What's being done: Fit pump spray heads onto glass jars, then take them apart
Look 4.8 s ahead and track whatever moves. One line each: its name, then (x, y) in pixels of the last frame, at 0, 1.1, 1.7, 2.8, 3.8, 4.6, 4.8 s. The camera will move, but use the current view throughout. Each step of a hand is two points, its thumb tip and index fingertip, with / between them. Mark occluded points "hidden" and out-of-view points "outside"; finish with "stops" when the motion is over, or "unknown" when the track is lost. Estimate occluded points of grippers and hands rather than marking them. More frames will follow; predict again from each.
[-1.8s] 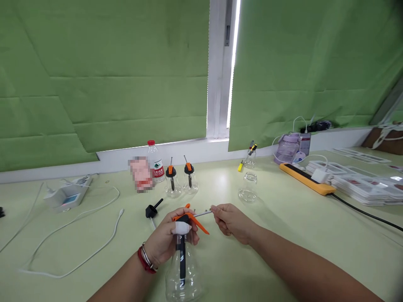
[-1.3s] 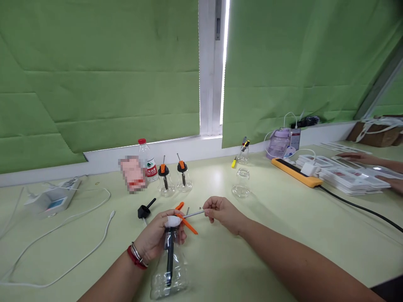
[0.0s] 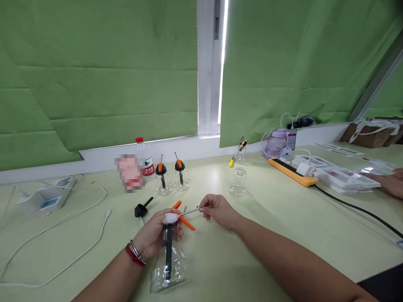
clear glass jar: (168, 264) (170, 258) (185, 233) (189, 221) (242, 201) (262, 193) (262, 193)
black spray head with metal spout: (170, 216) (165, 215) (160, 210) (162, 214) (156, 211) (165, 216) (172, 224)
orange trigger lever: (184, 221) (180, 214) (170, 196) (169, 193) (160, 191) (169, 195) (168, 232)
black pump tube with spring: (168, 257) (169, 251) (181, 227) (186, 219) (180, 203) (190, 210) (193, 222)
left hand: (180, 217)/(181, 215) (175, 212)/(176, 210) (164, 199)/(168, 197) (164, 199)/(165, 212) (159, 196)/(158, 208) (170, 201)/(169, 211) (177, 205)/(178, 218)
right hand: (199, 210)/(202, 208) (205, 209)/(203, 214) (199, 219)/(187, 222) (200, 238)/(192, 208) (243, 211)/(245, 193) (245, 207)/(259, 181) (213, 231)/(197, 219)

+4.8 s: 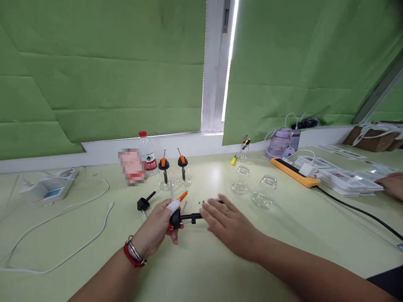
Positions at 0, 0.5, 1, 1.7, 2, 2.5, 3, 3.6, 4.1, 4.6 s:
black spray head with metal spout: (175, 218) (182, 208) (185, 223) (185, 220) (185, 219) (185, 217) (184, 216) (182, 215) (184, 219) (185, 219)
orange trigger lever: (171, 226) (178, 211) (194, 244) (194, 240) (195, 239) (194, 237) (194, 235) (192, 235) (187, 242) (187, 243)
black pump tube with spring: (196, 216) (202, 207) (203, 217) (199, 216) (199, 216) (199, 215) (199, 213) (199, 212) (219, 205) (226, 197)
thin metal piston rod: hidden (193, 204) (194, 218) hidden hidden hidden hidden hidden (193, 218) (193, 218)
left hand: (180, 200)/(181, 212) (190, 216)/(187, 212) (195, 230)/(185, 235) (195, 224)/(183, 233) (194, 223)/(182, 232) (194, 220)/(181, 230) (195, 218)/(181, 230) (192, 216)/(181, 230) (190, 221)/(182, 229) (191, 222)/(182, 230)
right hand: (216, 226)/(200, 214) (204, 204)/(205, 215) (207, 216)/(203, 219) (204, 217)/(200, 212) (204, 215)/(200, 213) (204, 214)/(200, 212) (203, 213)/(199, 211) (205, 212)/(202, 213) (222, 203)/(222, 205) (223, 192)/(228, 199)

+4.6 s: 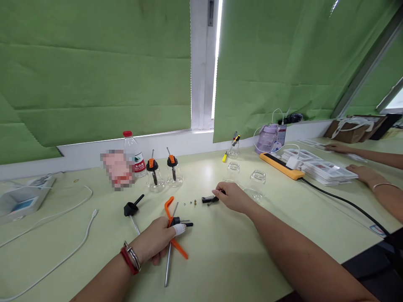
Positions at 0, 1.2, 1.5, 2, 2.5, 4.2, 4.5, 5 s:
black spray head with metal spout: (176, 222) (176, 223) (175, 223) (175, 223) (175, 225) (175, 238) (168, 222) (190, 183)
orange trigger lever: (178, 247) (178, 248) (178, 248) (178, 249) (176, 253) (158, 269) (159, 250) (152, 207)
black pump tube with spring: (217, 195) (203, 212) (204, 208) (211, 204) (211, 200) stops
thin metal piston rod: (184, 221) (185, 221) (185, 221) (185, 221) (185, 223) (175, 219) (174, 209) (177, 212)
left hand: (182, 225)/(173, 234) (181, 225)/(171, 234) (181, 226)/(170, 234) (181, 226)/(172, 234) (179, 233)/(171, 236) (168, 261)/(167, 248) (168, 238)/(169, 230) (161, 203)/(156, 208)
right hand: (214, 191)/(219, 198) (206, 218)/(211, 215) (208, 210)/(207, 207) (213, 206)/(211, 200) (209, 204)/(206, 197) (181, 217)/(178, 219) (179, 210)/(173, 213) (188, 189)/(191, 178)

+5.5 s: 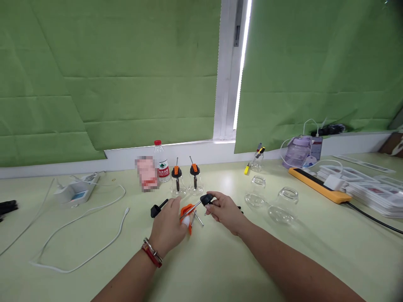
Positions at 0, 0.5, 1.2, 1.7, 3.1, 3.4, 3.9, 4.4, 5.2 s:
black spray head with metal spout: (207, 200) (190, 197) (192, 198) (197, 195) (143, 215) (148, 211) (151, 208) stops
orange trigger lever: (185, 211) (174, 204) (164, 196) (171, 201) (187, 212) stops
clear glass jar: (196, 185) (196, 185) (196, 185) (196, 185) (196, 186) (202, 186) (210, 262) (179, 277) (181, 272)
black spray head with orange trigger: (195, 169) (195, 169) (195, 169) (195, 169) (194, 170) (202, 169) (209, 225) (183, 235) (183, 230)
small metal nozzle tip: hidden hidden hidden hidden (189, 156) (197, 153) (199, 186) (224, 222) (217, 223)
left hand: (186, 215)/(183, 198) (160, 201)/(163, 199) (172, 211)/(181, 203) (178, 217)/(182, 221) (146, 212)/(143, 211) (154, 206)/(152, 205) (192, 250)/(189, 202) (191, 248)/(199, 228) (193, 233)/(195, 225)
right hand: (206, 207)/(205, 195) (194, 182)/(190, 182) (206, 203)/(199, 202) (209, 198)/(203, 199) (191, 176)/(189, 166) (200, 174)/(198, 166) (202, 245)/(196, 214) (219, 209)/(221, 223) (214, 216)/(218, 229)

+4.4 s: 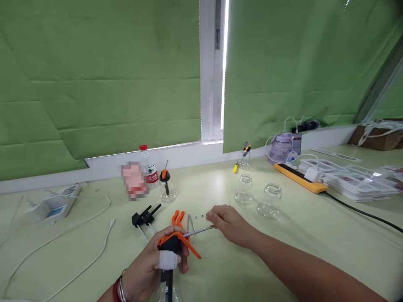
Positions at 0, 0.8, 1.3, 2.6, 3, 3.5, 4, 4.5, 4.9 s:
clear glass jar: (169, 289) (172, 282) (171, 281) (170, 280) (171, 280) (179, 274) (196, 241) (197, 241) (196, 236)
black spray head with orange trigger: (170, 245) (172, 238) (172, 237) (170, 235) (170, 236) (169, 231) (163, 229) (168, 239) (167, 238)
small metal nozzle tip: (213, 226) (207, 227) (204, 226) (208, 224) (209, 219) hidden hidden hidden hidden
left hand: (179, 258)/(187, 235) (182, 241)/(184, 231) (182, 238)/(184, 230) (180, 235)/(181, 227) (179, 235)/(181, 227) (176, 227)/(178, 220) (170, 225)/(168, 215) (175, 222)/(172, 238) (172, 221)/(171, 235)
right hand: (207, 213)/(211, 227) (204, 220)/(209, 232) (203, 223)/(205, 229) (211, 228)/(212, 233) (212, 221)/(209, 220) (206, 220)/(210, 227) (206, 232)/(196, 226) (204, 250)/(197, 221) (206, 233)/(198, 216)

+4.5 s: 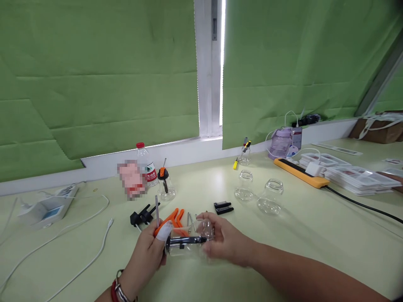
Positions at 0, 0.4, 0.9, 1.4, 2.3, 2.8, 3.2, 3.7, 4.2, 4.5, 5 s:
clear glass jar: (196, 240) (195, 235) (194, 236) (193, 238) (195, 239) (226, 219) (260, 217) (257, 206) (256, 200) stops
black spray head with orange trigger: (166, 240) (165, 239) (164, 242) (164, 242) (165, 243) (156, 235) (158, 237) (159, 239) (159, 238) (160, 240) (171, 254)
left hand: (173, 221)/(170, 238) (170, 221)/(169, 234) (171, 221)/(170, 236) (172, 221)/(171, 238) (172, 220)/(173, 236) (159, 216)/(162, 227) (162, 218)/(165, 230) (163, 217)/(166, 230) (164, 217)/(165, 231) (164, 218)/(166, 231) (175, 228)/(183, 244)
right hand: (203, 250)/(197, 219) (205, 232)/(197, 215) (204, 259)/(197, 210) (210, 249)/(190, 247) (209, 246)/(195, 240) (243, 230)/(234, 212) (260, 229)/(263, 207) (256, 216)/(263, 200) (254, 210)/(262, 194) (260, 208)/(272, 188) (212, 260)/(194, 249)

